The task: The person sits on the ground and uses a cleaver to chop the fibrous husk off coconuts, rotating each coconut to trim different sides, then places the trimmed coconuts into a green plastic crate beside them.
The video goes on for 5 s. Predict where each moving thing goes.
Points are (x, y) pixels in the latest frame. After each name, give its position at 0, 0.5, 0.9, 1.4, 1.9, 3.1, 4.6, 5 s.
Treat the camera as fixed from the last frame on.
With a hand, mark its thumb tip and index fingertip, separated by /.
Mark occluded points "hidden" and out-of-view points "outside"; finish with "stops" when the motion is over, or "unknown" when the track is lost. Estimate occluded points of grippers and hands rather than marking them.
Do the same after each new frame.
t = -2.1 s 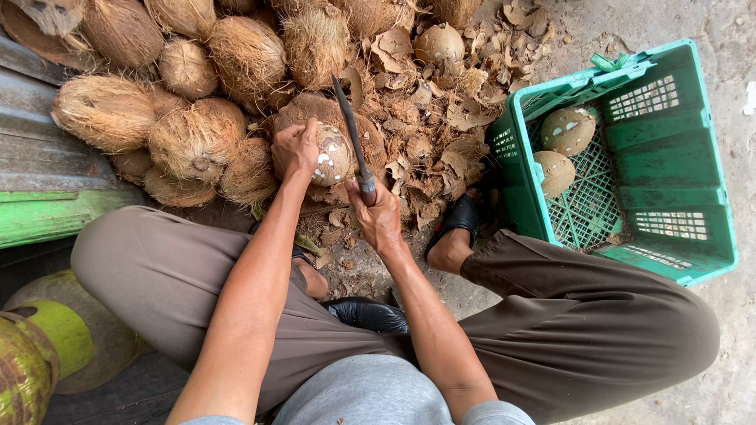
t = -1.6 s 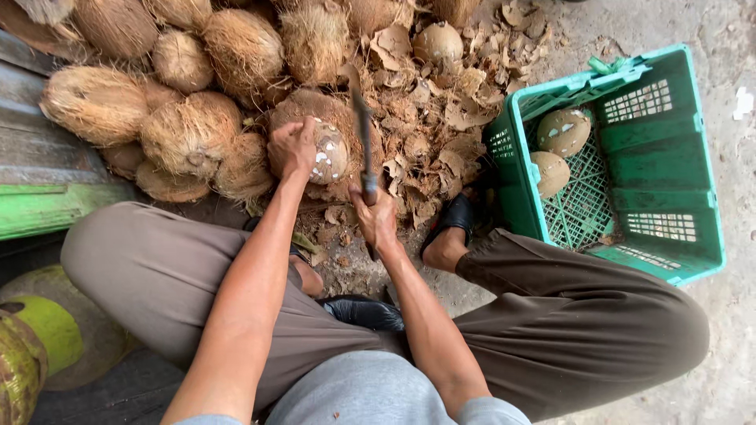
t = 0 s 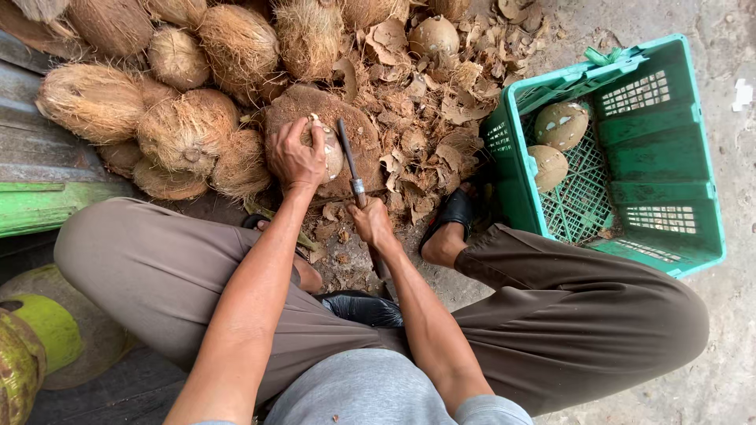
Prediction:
cleaver with wooden handle: (357, 187) (357, 191) (383, 161) (382, 161) (380, 166) (386, 169) (365, 167) (364, 176)
left hand: (315, 123)/(307, 125) (318, 114)/(305, 110) (301, 112)/(284, 120) (313, 122)/(300, 118) (315, 124)/(309, 120) (331, 132)/(306, 122) (305, 119)/(281, 121) (294, 107)/(289, 125)
right hand: (346, 202)/(353, 220) (339, 203)/(349, 220) (365, 177)/(374, 194) (362, 179)/(368, 199) (360, 182)/(368, 196) (359, 181)/(364, 198) (351, 185)/(366, 195) (353, 190)/(365, 202)

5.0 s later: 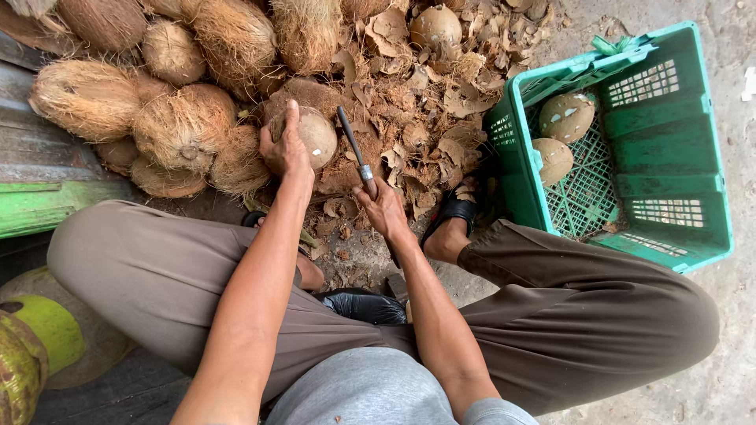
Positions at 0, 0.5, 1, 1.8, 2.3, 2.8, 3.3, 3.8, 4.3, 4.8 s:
cleaver with wooden handle: (365, 172) (365, 169) (363, 164) (361, 179) (368, 163) (355, 173) (350, 174) (364, 174) (353, 173) (361, 179)
left hand: (293, 103)/(288, 121) (306, 99)/(307, 112) (303, 98)/(310, 113) (302, 101)/(307, 105) (293, 110)/(295, 123) (290, 106)/(290, 116) (291, 112)/(297, 126) (294, 110)/(288, 109) (290, 114)/(291, 121) (296, 119)/(295, 118)
right hand: (354, 187)/(366, 199) (353, 179)/(369, 199) (349, 179)/(357, 196) (343, 183)/(354, 199) (353, 174)/(356, 191) (337, 183)/(349, 200) (341, 184)/(356, 201) (352, 188)/(353, 201) (339, 189)/(354, 207) (343, 197)/(346, 211)

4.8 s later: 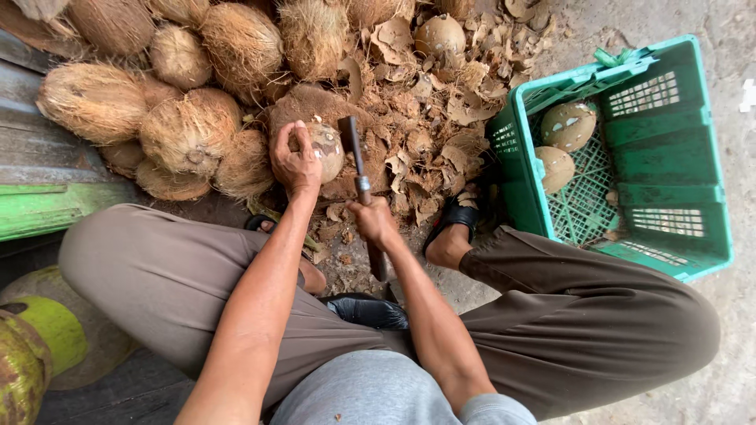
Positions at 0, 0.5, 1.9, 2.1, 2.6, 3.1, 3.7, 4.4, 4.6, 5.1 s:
cleaver with wooden handle: (363, 184) (357, 188) (362, 171) (364, 175) (353, 180) (364, 170) (353, 177) (364, 164) (362, 166) (354, 172)
shelled coconut with white patches: (317, 152) (316, 154) (304, 143) (305, 145) (303, 146) (299, 151) (299, 158) (296, 156) (298, 152) (298, 140)
left hand: (299, 124)/(297, 124) (298, 124)/(295, 122) (291, 110)/(272, 115) (290, 113)/(288, 123) (296, 118)/(293, 118) (300, 132)/(290, 121) (285, 121)/(286, 132) (292, 122)/(281, 131) (288, 117)/(279, 137) (276, 113)/(257, 132)
right hand: (344, 202)/(347, 215) (342, 204)/(350, 217) (347, 187)/(358, 204) (350, 183)/(359, 200) (347, 197)/(346, 208) (346, 187)/(361, 203) (339, 193)/(346, 206) (346, 176)/(360, 195) (347, 182)/(359, 200) (342, 187)/(356, 205)

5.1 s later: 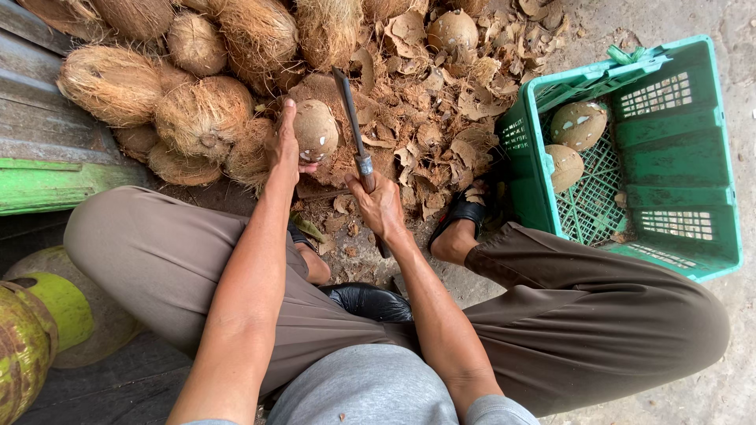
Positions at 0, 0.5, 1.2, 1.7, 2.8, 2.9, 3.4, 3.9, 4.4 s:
cleaver with wooden handle: (364, 164) (361, 164) (366, 161) (375, 149) (422, 138) (397, 152) (401, 144) (384, 153) (374, 163)
shelled coconut with white patches: (310, 131) (312, 131) (310, 135) (310, 140) (330, 143) (329, 143) (326, 138) (323, 138) (331, 137)
left hand: (289, 102)/(269, 122) (291, 104)/(269, 130) (290, 109)/(279, 121) (308, 114)/(279, 119) (354, 129)/(310, 109) (354, 128)/(308, 115) (312, 97)/(312, 103) (310, 97)/(316, 119) (320, 96)/(326, 106)
right hand: (351, 178)/(364, 197) (350, 176)/(357, 195) (355, 178)/(360, 192) (360, 170)/(371, 186) (407, 158)/(411, 167) (390, 168)/(395, 170) (385, 166)/(389, 170) (366, 169)/(372, 183) (367, 169)/(373, 185)

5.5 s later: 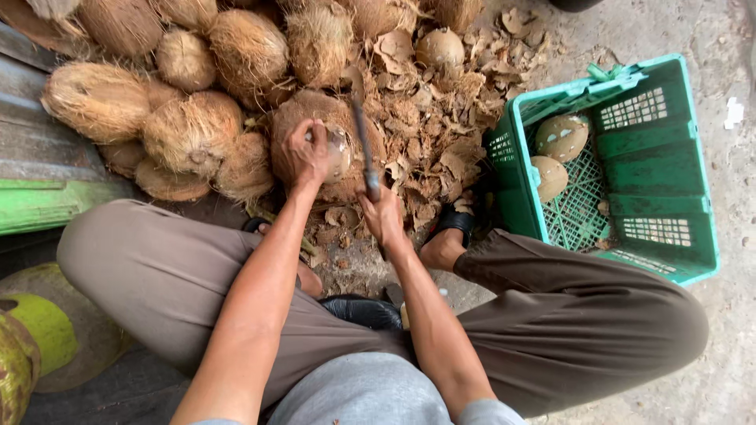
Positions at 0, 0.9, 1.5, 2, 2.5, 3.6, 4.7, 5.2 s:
cleaver with wooden handle: (371, 176) (374, 175) (364, 178) (384, 174) (363, 188) (364, 189) (364, 193) (360, 195)
left hand: (314, 113)/(319, 124) (337, 136)/(289, 128) (334, 132)/(316, 133) (311, 119)/(314, 136) (314, 122)/(316, 138) (314, 122)/(310, 133) (319, 124)/(308, 140) (322, 118)/(306, 133)
right hand: (361, 186)/(369, 202) (360, 191)/(371, 206) (351, 196)/(365, 211) (365, 188)/(368, 205) (356, 197)/(357, 213) (349, 201)/(356, 215) (349, 207)/(352, 222) (348, 209)/(354, 223)

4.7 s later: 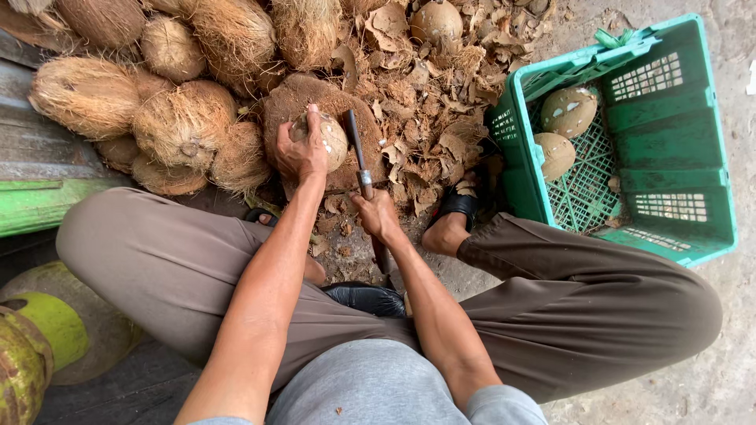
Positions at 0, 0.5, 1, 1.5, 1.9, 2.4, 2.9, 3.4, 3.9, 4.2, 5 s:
cleaver with wooden handle: (364, 178) (359, 181) (368, 168) (373, 161) (358, 168) (366, 172) (356, 171) (355, 179) (358, 169) (368, 155) (361, 163)
shelled coconut with white patches: (319, 142) (318, 143) (320, 140) (306, 132) (308, 133) (309, 137) (312, 135) (308, 139) stops
left hand: (314, 110)/(303, 127) (316, 103)/(301, 119) (344, 141)/(290, 109) (320, 127)/(290, 104) (303, 98)/(287, 101) (303, 89)/(294, 84) (309, 100)/(293, 96) (300, 111)/(286, 123) (303, 108)/(303, 115) (300, 112)/(303, 121) (302, 112)/(305, 124)
right hand: (349, 194)/(353, 208) (348, 195)/(354, 210) (356, 184)/(365, 187) (359, 179)/(369, 182) (347, 179)/(357, 189) (350, 175)/(361, 186) (347, 180)/(356, 197) (337, 195)/(345, 209) (344, 181)/(358, 199) (349, 171)/(355, 189) (345, 178)/(352, 192)

